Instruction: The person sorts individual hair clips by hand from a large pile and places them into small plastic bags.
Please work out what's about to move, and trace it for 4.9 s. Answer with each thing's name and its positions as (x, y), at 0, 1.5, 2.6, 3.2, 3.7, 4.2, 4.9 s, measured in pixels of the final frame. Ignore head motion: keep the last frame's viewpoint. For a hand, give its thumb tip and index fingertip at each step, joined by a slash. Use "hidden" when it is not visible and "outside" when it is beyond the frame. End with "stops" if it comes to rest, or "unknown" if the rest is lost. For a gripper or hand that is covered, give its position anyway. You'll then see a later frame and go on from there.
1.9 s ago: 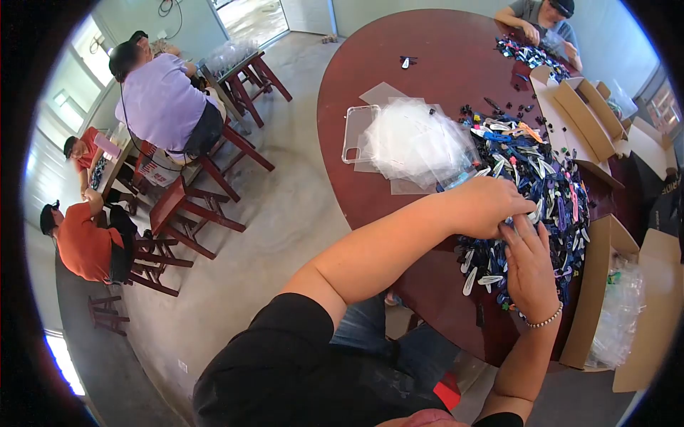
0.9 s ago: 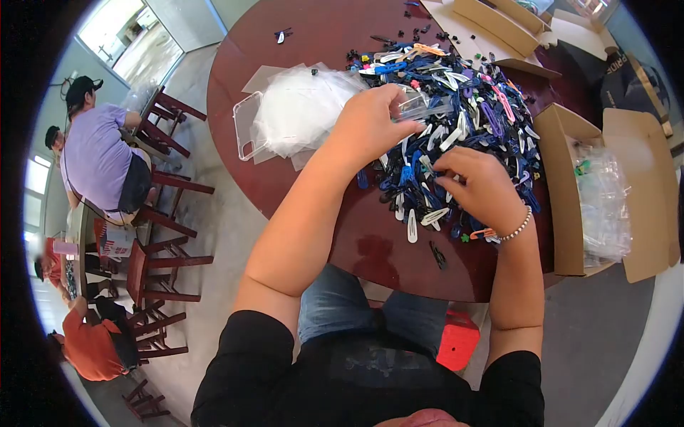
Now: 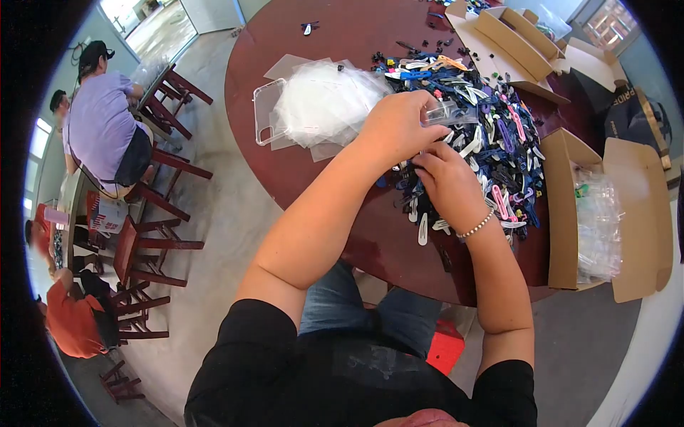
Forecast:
tiny black claw clip: hidden (411, 215) (488, 137) hidden hidden hidden hidden
left hand: (443, 133)/(428, 111) (443, 131)/(437, 102) (444, 129)/(441, 102) (449, 127)/(444, 98) (447, 127)/(435, 101) (448, 125)/(440, 95) (447, 127)/(440, 101)
right hand: (424, 170)/(418, 158) (417, 225)/(416, 210) (488, 145)/(498, 138) (453, 182)/(457, 169) (436, 193)/(443, 179) (443, 201)/(442, 192) (447, 193)/(447, 184)

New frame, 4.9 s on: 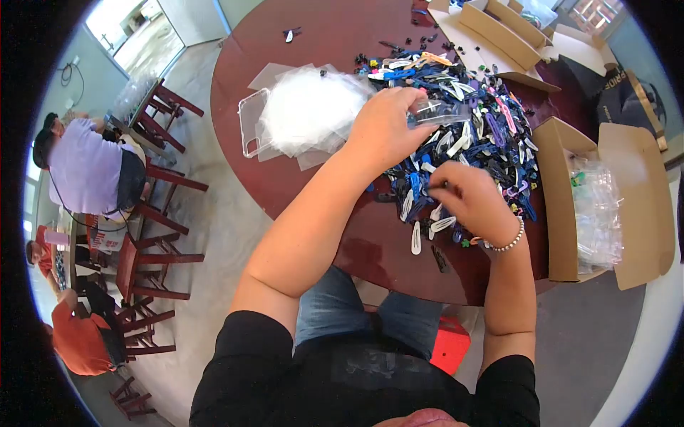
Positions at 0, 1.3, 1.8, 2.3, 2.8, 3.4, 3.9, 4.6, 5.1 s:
small clear plastic bag: (439, 113) (465, 138) (607, 181) (592, 245) (592, 238) (594, 232) (594, 232) hidden hidden
black snap hair clip: (386, 197) (386, 197) (386, 197) (386, 197) (386, 197) (385, 205) (461, 148) (459, 153) (462, 139)
dark blue snap hair clip: hidden hidden hidden hidden hidden hidden hidden (458, 152) (456, 134)
left hand: (432, 125)/(424, 100) (454, 120)/(469, 150) (462, 145)/(460, 144) (449, 134)/(452, 131) (453, 129)/(450, 130) (442, 113)/(441, 115) (451, 151)/(443, 150) (458, 150)/(455, 157) (460, 148)/(459, 152)
right hand: (437, 193)/(436, 184) (481, 146)/(493, 114) (622, 182)/(624, 176) (601, 241)/(611, 237) (587, 252)/(595, 236) (402, 200)/(411, 196) (465, 148)/(468, 144) (467, 150)/(470, 145) (469, 147)/(469, 134)

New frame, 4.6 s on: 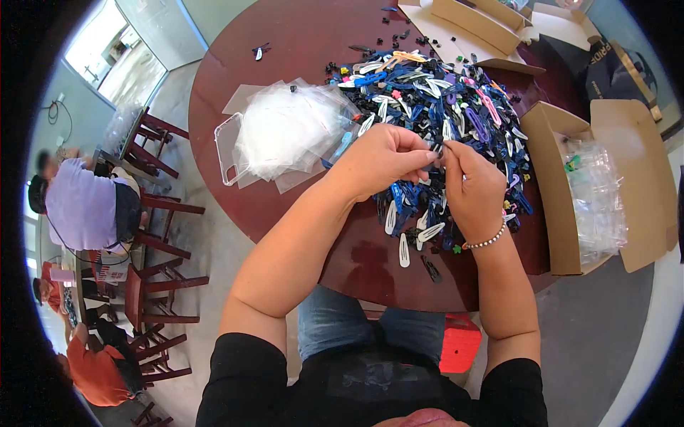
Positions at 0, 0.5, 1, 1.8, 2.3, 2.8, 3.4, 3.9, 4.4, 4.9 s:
black snap hair clip: (439, 156) (441, 141) (443, 146) (452, 152) (439, 147) (445, 147) stops
dark blue snap hair clip: (436, 156) (432, 137) (436, 145) (434, 147) (433, 149) (439, 149) hidden hidden hidden (436, 139)
left hand: (435, 155)/(434, 162) (437, 153)/(437, 156) (431, 160)/(432, 158) (450, 166)/(452, 169) (441, 162)/(438, 159) (440, 161)/(443, 165) (439, 154)/(441, 170) (443, 152)/(444, 170) (442, 154)/(440, 170) (445, 154)/(449, 149)
right hand: (446, 153)/(449, 146) (447, 149)/(446, 134) (451, 154)/(452, 139) (463, 145)/(456, 138) (452, 152)/(450, 139) (457, 148)/(453, 140) (456, 153)/(452, 144) (458, 150)/(457, 141) (454, 151)/(454, 147) (460, 154)/(459, 143)

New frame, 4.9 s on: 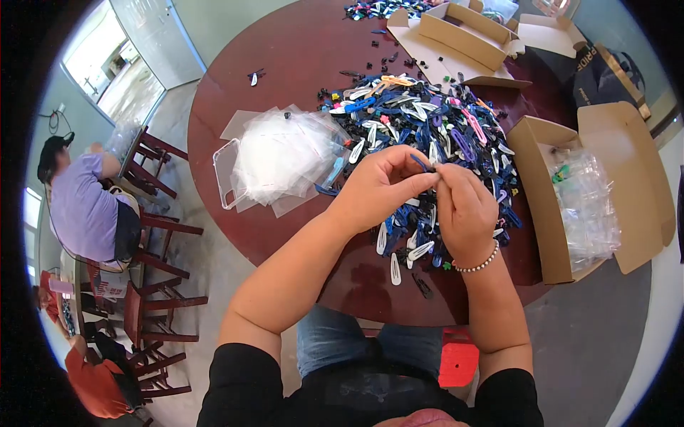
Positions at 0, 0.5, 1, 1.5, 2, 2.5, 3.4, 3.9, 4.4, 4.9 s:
black snap hair clip: (432, 171) (435, 176) (432, 177) (433, 175) (435, 171) (433, 172) (440, 186) (439, 187) (534, 152) hidden
dark blue snap hair clip: (420, 163) (420, 168) (420, 172) (421, 174) (420, 174) (421, 176) hidden hidden hidden (440, 167)
left hand: (428, 177)/(433, 171) (422, 186)/(435, 170) (422, 185)/(441, 166) (420, 179)/(423, 173) (419, 178)/(427, 169) (418, 180)/(420, 173) (423, 220)/(428, 211) (431, 219)/(427, 214) (444, 215)/(445, 215) (428, 177)/(440, 180)
right hand: (443, 176)/(442, 166) (443, 182)/(447, 168) (437, 187)/(437, 179) (440, 181)/(440, 174) (440, 181)/(443, 178) (442, 181)/(446, 177) (445, 170)/(447, 184) (439, 171)/(441, 185) (535, 147)/(529, 144) (457, 163)/(450, 155)

